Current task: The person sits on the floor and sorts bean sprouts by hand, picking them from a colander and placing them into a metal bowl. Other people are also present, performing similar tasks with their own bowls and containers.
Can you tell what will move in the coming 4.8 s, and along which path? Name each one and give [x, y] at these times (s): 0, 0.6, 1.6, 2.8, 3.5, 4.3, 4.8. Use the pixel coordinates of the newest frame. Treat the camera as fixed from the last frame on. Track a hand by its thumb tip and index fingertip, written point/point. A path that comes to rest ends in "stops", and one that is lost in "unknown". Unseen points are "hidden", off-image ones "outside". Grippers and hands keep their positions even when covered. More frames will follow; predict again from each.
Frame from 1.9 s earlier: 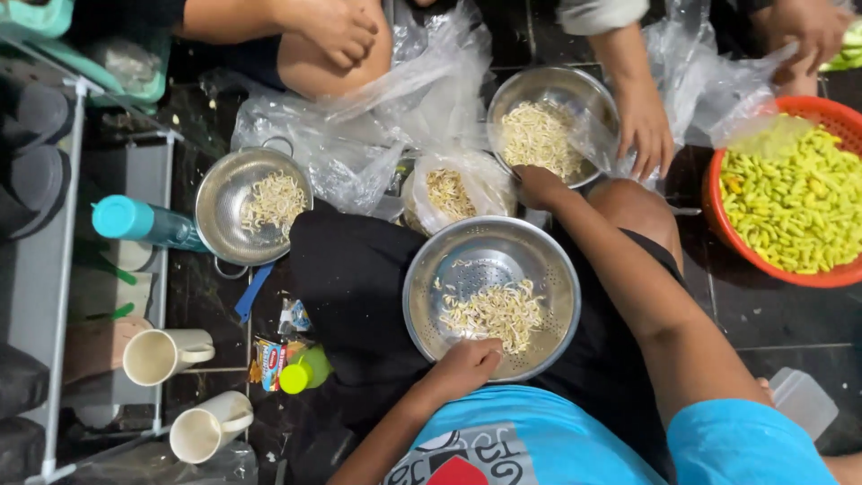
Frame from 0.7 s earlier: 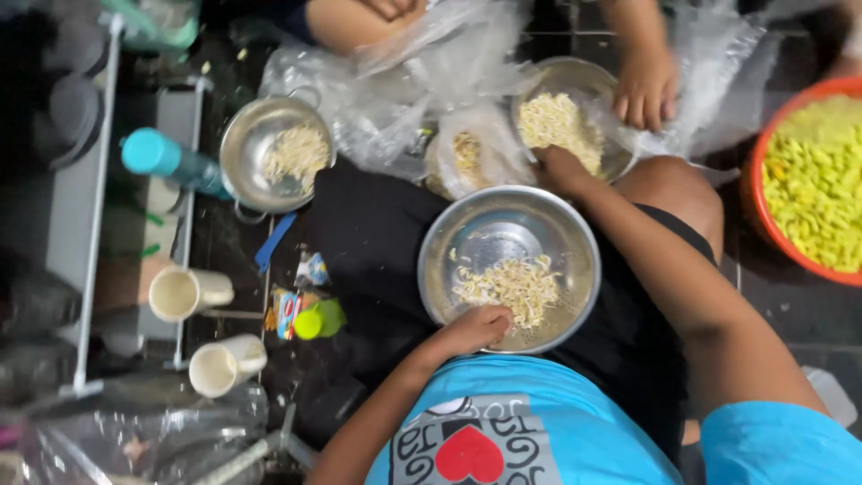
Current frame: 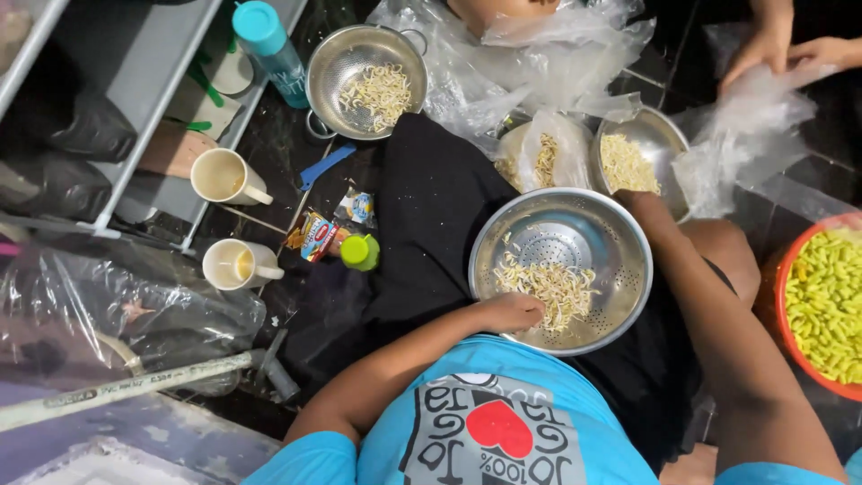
large steel bowl of bean sprouts: [642, 164] [551, 118] [447, 189] stops
left hand: [539, 313]/[547, 316] [554, 321]/[552, 336] [551, 318]/[545, 319] [547, 314]/[552, 323] [536, 311]/[535, 326] [543, 313]/[542, 323] [544, 313]/[544, 326]
right hand: [608, 210]/[606, 201] [574, 223]/[553, 211] [513, 253]/[491, 237] [569, 268]/[569, 257] [569, 295]/[570, 286] [596, 303]/[592, 297] [567, 269]/[572, 267]

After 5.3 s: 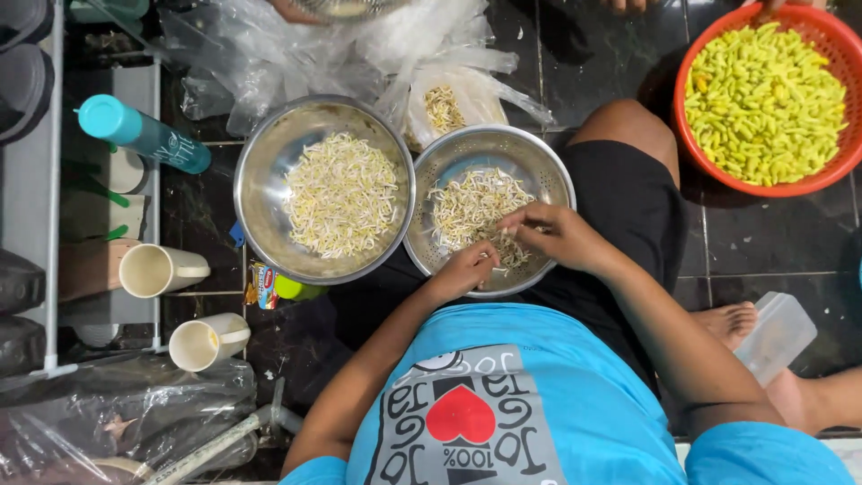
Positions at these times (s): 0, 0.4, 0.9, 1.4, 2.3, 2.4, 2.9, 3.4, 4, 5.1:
right hand: [512, 232]/[502, 225] [495, 249]/[493, 241] [486, 251]/[482, 242] [497, 243]/[494, 230] [501, 252]/[502, 249] [499, 251]/[499, 249] [502, 257]/[497, 242] [499, 256]/[494, 238] [492, 254]/[489, 240] [495, 254]/[497, 246]

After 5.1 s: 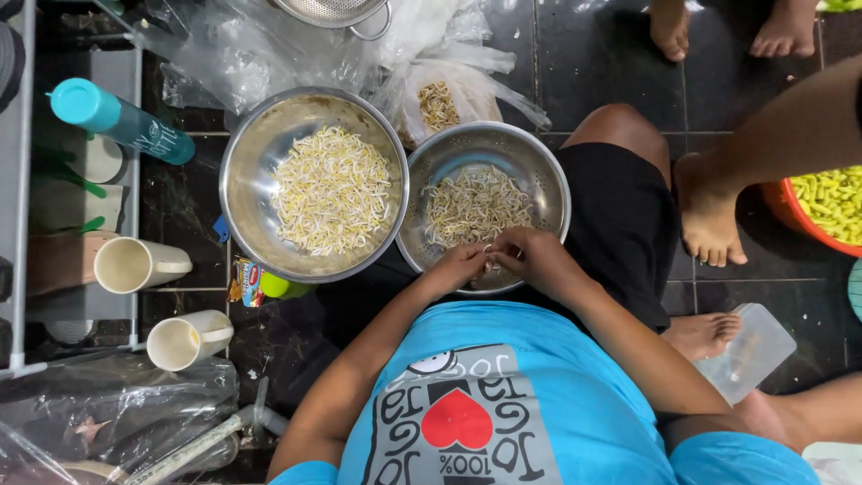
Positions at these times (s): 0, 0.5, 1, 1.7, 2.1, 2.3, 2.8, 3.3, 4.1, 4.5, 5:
right hand: [490, 255]/[492, 246] [498, 261]/[497, 253] [496, 249]/[496, 252] [484, 264]/[483, 253] [425, 208]/[419, 190] [416, 180]/[407, 169] [505, 191]/[503, 187] [504, 249]/[499, 240] [498, 202]/[498, 195] [511, 210]/[508, 207] [494, 258]/[492, 248]

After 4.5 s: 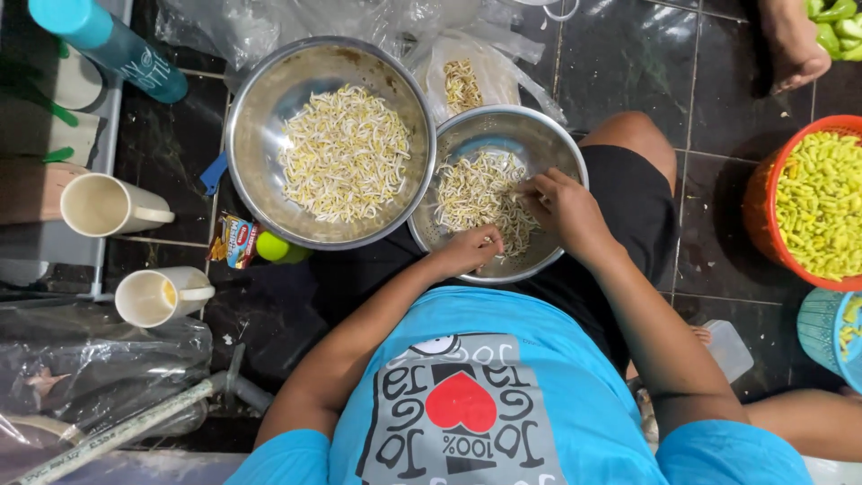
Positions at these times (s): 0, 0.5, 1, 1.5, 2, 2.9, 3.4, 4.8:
right hand: [526, 198]/[524, 194] [500, 244]/[499, 234] [507, 245]/[500, 223] [538, 223]/[533, 209] [776, 220]/[747, 227] [523, 253]/[511, 245] [508, 248]/[508, 244] [522, 177]/[521, 173]

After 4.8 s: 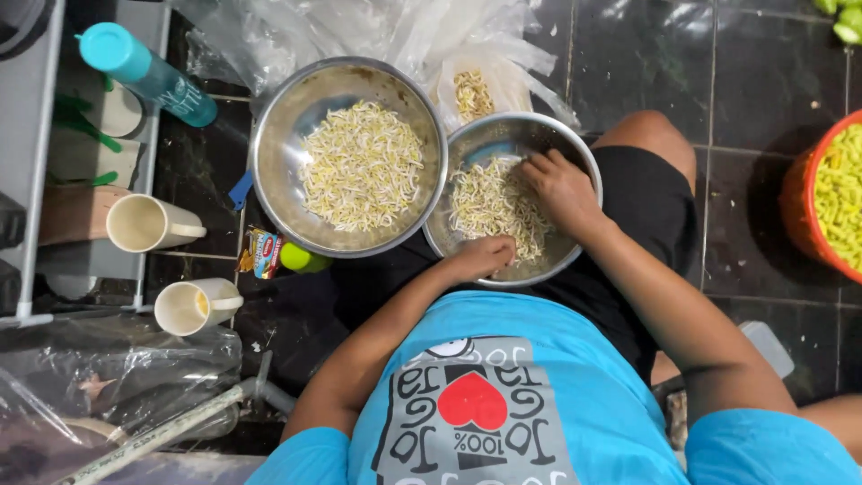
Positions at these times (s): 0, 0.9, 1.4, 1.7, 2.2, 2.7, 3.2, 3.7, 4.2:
right hand: [528, 181]/[527, 177] [512, 246]/[511, 206] [512, 242]/[505, 235] [516, 241]/[505, 230] [517, 243]/[519, 239] [513, 240]/[511, 236] [518, 247]/[517, 242] [517, 244]/[515, 243] [512, 240]/[517, 243]

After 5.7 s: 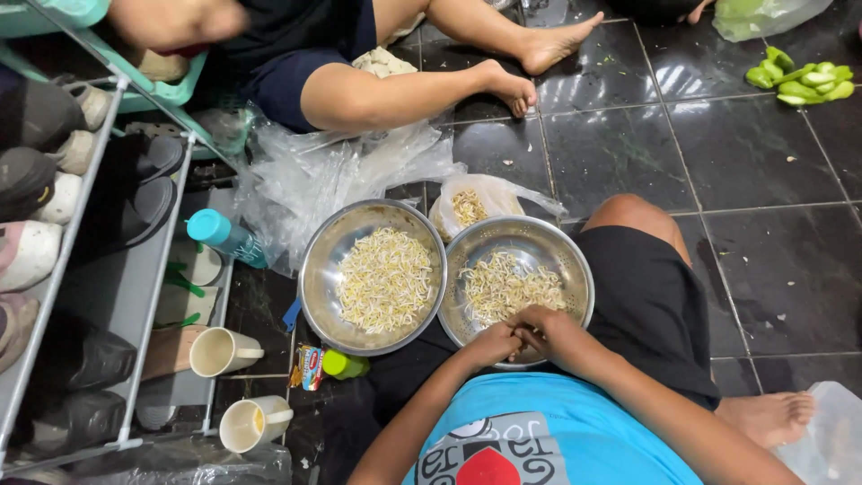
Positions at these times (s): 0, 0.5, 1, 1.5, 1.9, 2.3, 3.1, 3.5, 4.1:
left hand: [522, 338]/[524, 340] [526, 336]/[526, 348] [533, 343]/[525, 358] [526, 336]/[529, 343] [525, 339]/[528, 347] stops
right hand: [516, 327]/[509, 322] [526, 329]/[525, 324] [429, 285]/[411, 279] [545, 298]/[530, 282] [531, 306]/[533, 302] [497, 246]/[482, 208] [522, 303]/[517, 295] [522, 305]/[520, 301] [531, 314]/[527, 316]

